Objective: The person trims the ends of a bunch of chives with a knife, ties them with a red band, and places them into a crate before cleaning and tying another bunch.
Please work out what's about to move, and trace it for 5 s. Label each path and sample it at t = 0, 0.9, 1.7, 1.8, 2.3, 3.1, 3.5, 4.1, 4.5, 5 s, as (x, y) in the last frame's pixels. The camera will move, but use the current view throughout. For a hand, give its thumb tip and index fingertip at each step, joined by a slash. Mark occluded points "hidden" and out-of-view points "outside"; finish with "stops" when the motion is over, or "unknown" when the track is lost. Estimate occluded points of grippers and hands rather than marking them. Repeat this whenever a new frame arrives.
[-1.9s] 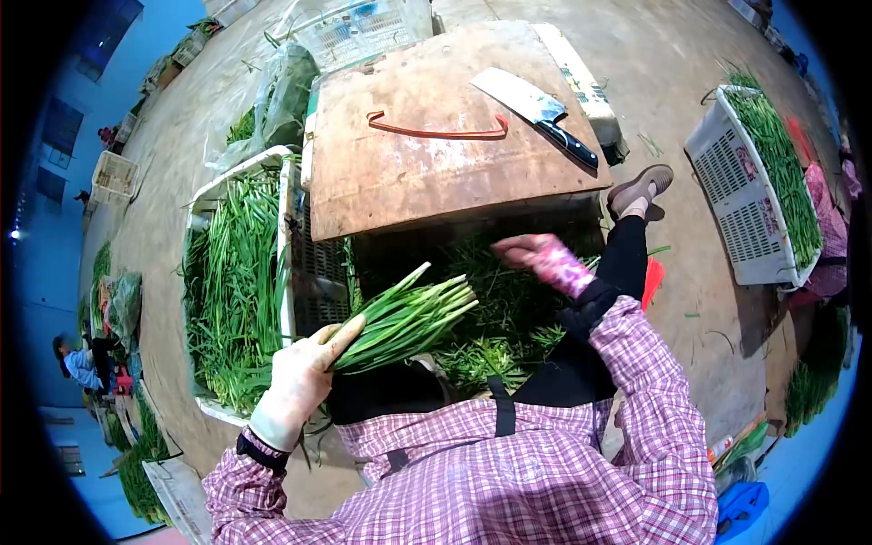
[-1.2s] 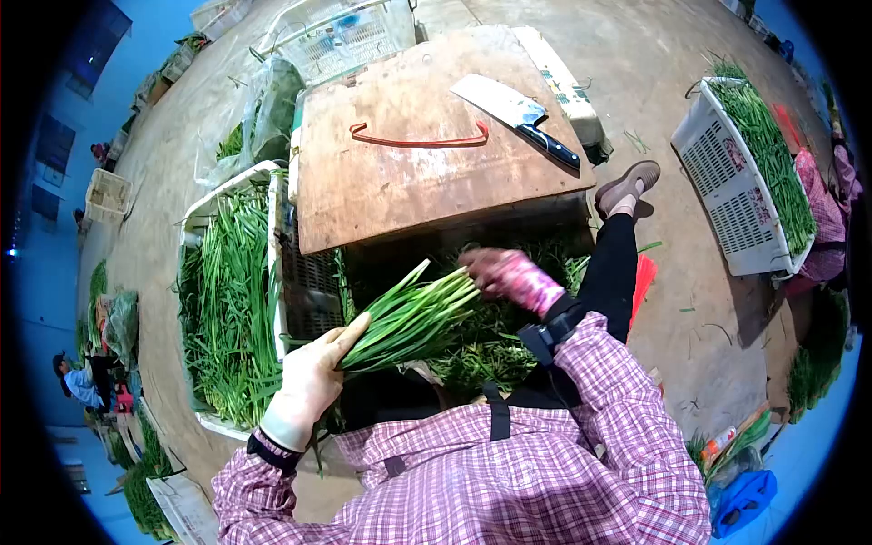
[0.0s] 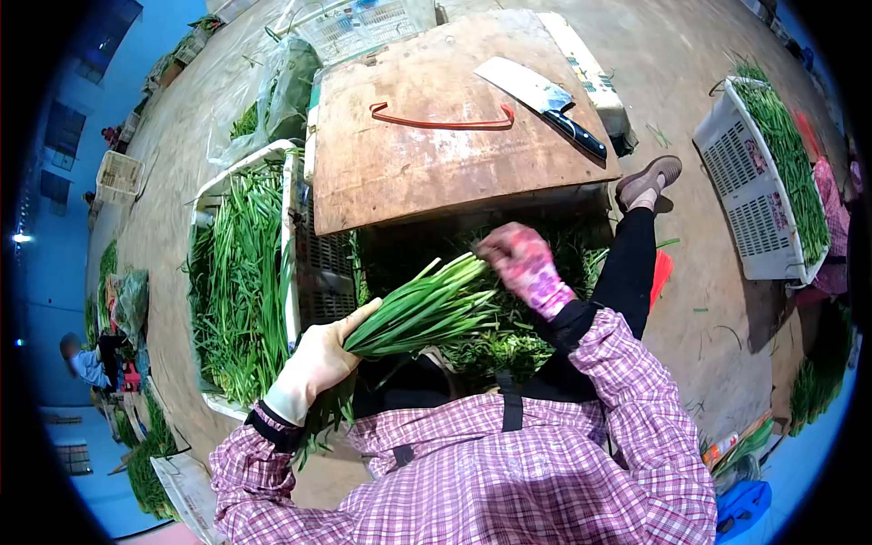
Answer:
bunch of green chives: (398, 320) (393, 314) (398, 316) (405, 320) (408, 324) (411, 328) (416, 331) (417, 345) (418, 347) (411, 334)
left hand: (368, 349)/(376, 299) (363, 349)/(364, 299) (386, 368)/(386, 348) (394, 371)/(400, 337) (395, 377)/(403, 348) (392, 380)/(400, 351) (397, 385)/(404, 357) (400, 392)/(408, 352) (397, 397)/(406, 359) (393, 390)/(400, 361)
right hand: (479, 258)/(480, 250) (534, 263)/(545, 253) (530, 237)/(531, 235) (480, 275)/(497, 253) (486, 268)/(494, 256) (469, 278)/(469, 270) (473, 273)/(472, 265) (502, 237)/(504, 235) (518, 238)/(517, 240) (509, 259)/(497, 255)

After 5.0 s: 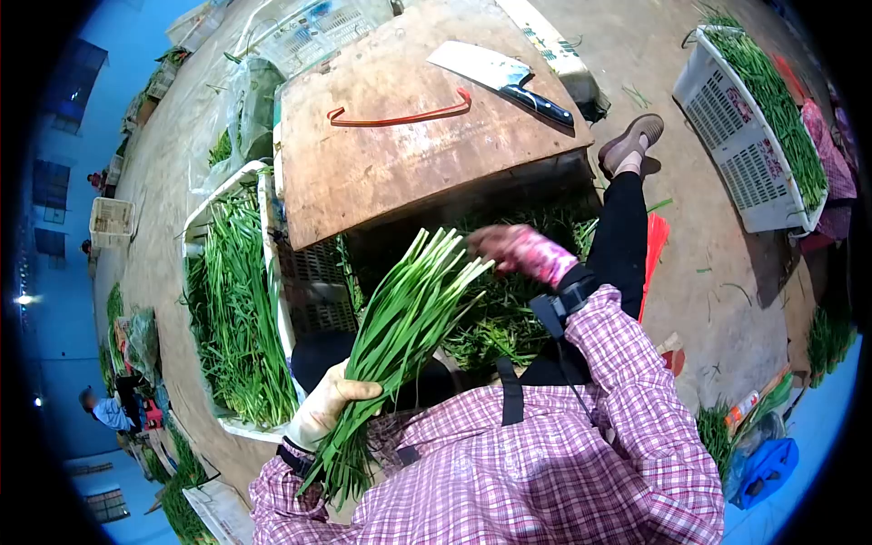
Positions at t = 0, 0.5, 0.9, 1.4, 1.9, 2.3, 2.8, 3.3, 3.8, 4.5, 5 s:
left hand: (381, 395)/(387, 365) (382, 384)/(392, 379) (373, 385)/(383, 386) (377, 386)/(390, 384) (389, 387)/(397, 366) (366, 387)/(383, 384) (378, 382)/(396, 375) (375, 390)/(399, 376) (366, 388)/(392, 372) (367, 382)/(403, 375) (381, 387)/(406, 379)
right hand: (485, 247)/(474, 244) (458, 292)/(479, 284) (481, 253)/(475, 239) (487, 235)/(486, 233) (462, 304)/(460, 308) (516, 207)/(517, 211) (457, 271)/(455, 279) (457, 271)/(457, 265) (467, 299)/(470, 275) (456, 290)/(458, 249) (458, 289)/(456, 277)

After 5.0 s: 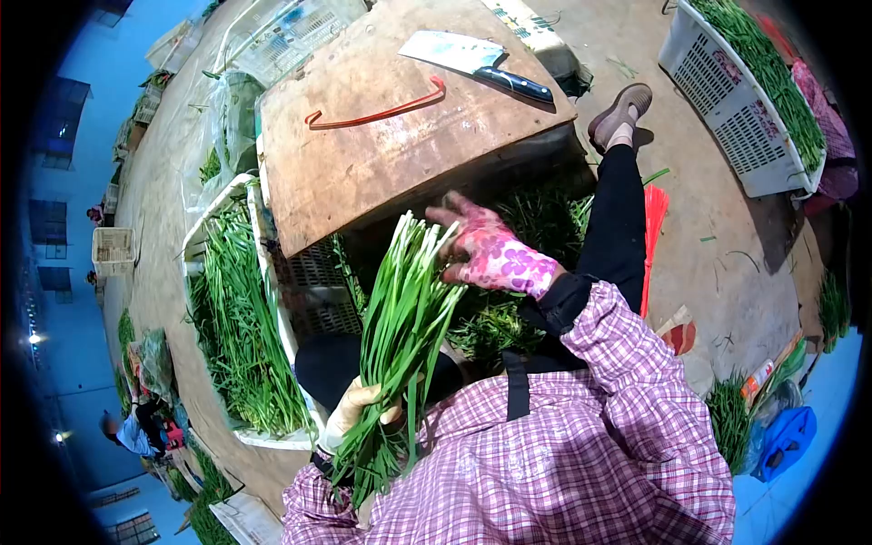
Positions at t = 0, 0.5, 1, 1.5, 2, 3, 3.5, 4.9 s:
bunch of green chives: (398, 338) (402, 341) (401, 346) (410, 350) (427, 359) (449, 372) (394, 346) (397, 345)
left hand: (379, 387)/(405, 377) (389, 392)/(406, 387) (390, 400)/(397, 393) (406, 402)/(405, 381) (411, 417)/(416, 378) (414, 419)/(422, 367) (390, 401)/(396, 379) (392, 405)/(406, 384)
right hand: (448, 281)/(445, 269) (467, 259)/(461, 257) (498, 219)/(502, 211) (461, 254)/(453, 240) (485, 207)/(480, 205) (456, 314)/(424, 290) (513, 239)/(507, 226) (509, 184)/(511, 185)

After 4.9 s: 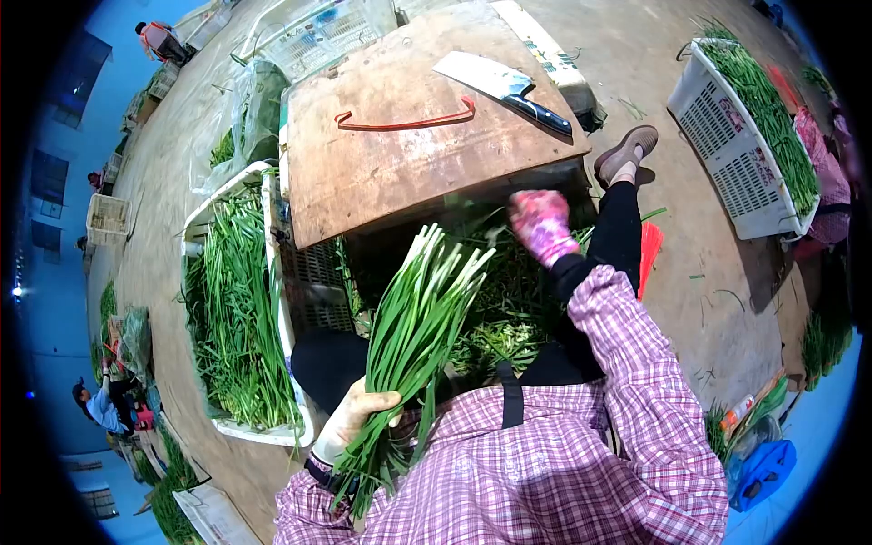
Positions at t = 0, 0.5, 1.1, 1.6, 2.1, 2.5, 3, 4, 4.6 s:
bunch of green chives: (406, 343) (438, 332) (494, 280) (505, 263) (469, 250) (329, 390) (230, 216) (236, 184) (349, 179)
left hand: (396, 401)/(409, 383) (427, 401)/(409, 342) (445, 326)/(480, 277) (473, 308)/(499, 269) (394, 405)/(433, 357) (302, 444)/(406, 389) (351, 343)/(329, 294) (310, 203)/(310, 191) (368, 253)/(425, 214)
right hand: (520, 206)/(522, 207) (507, 258)/(460, 255) (560, 187)/(538, 164) (574, 189)/(560, 174) (487, 173)/(488, 152) (431, 535)/(390, 522) (340, 342)/(310, 281) (348, 275)/(349, 198) (422, 255)/(416, 254)

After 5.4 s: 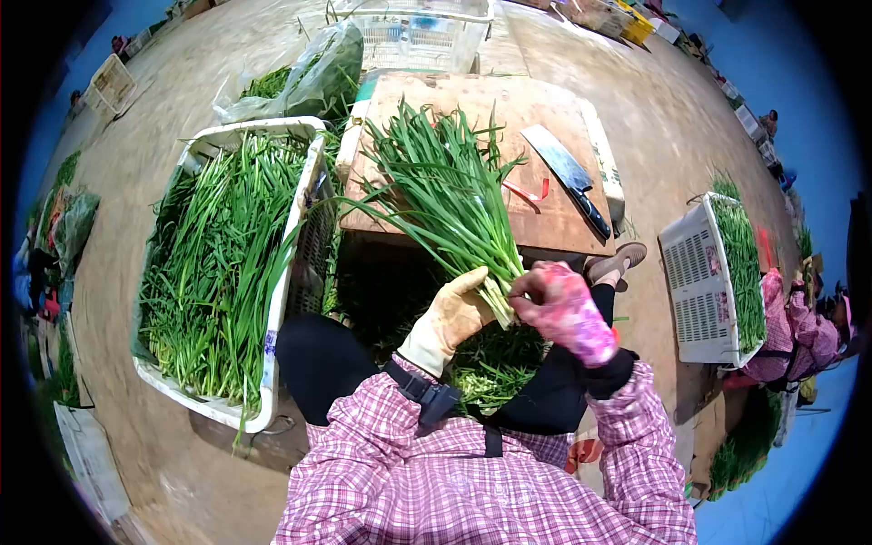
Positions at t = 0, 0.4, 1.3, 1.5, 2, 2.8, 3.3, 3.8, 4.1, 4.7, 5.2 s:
left hand: (482, 270)/(514, 261) (487, 284)/(510, 262) (471, 285)/(500, 266) (475, 284)/(502, 268) (479, 293)/(502, 277) (464, 290)/(495, 278) (486, 290)/(497, 274) (487, 297)/(495, 276) (478, 299)/(498, 271) (482, 289)/(502, 267) (487, 289)/(505, 261)
right hand: (519, 304)/(523, 299) (529, 288)/(540, 266) (509, 273)/(505, 267) (506, 274)/(505, 255) (489, 286)/(490, 281) (464, 221)/(464, 221) (429, 220)/(428, 219) (630, 83)/(597, 58) (824, 148)/(807, 105) (516, 329)/(511, 331) (497, 311)/(507, 319)

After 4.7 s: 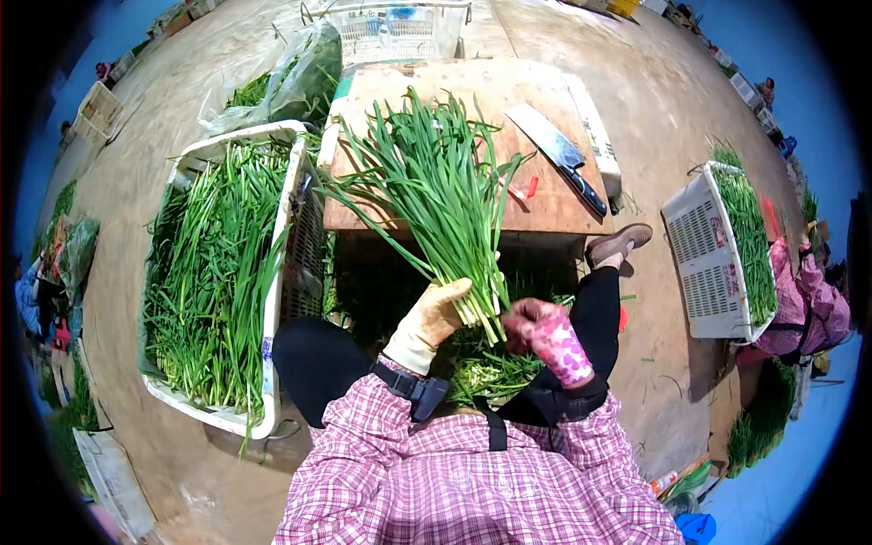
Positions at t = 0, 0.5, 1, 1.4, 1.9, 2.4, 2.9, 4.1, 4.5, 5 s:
bunch of green chives: (444, 211) (440, 204) (436, 201) (444, 200) (440, 202) (440, 197) (435, 196) (442, 192) (456, 146) (451, 75)
left hand: (467, 281)/(490, 255) (471, 281)/(492, 248) (465, 283)/(480, 268) (466, 274)/(492, 255) (459, 270)/(485, 258) (469, 265)/(487, 258) (467, 270)/(486, 255) (477, 274)/(489, 254) (489, 273)/(484, 243) (456, 174)/(473, 167)
right hand: (509, 319)/(505, 321) (486, 302)/(499, 309) (470, 255)/(476, 250) (483, 298)/(486, 298) (503, 263)/(508, 255) (494, 252)/(498, 244) (502, 355)/(505, 351) (518, 332)/(525, 313) (496, 221)/(473, 208) (480, 153)/(470, 141)

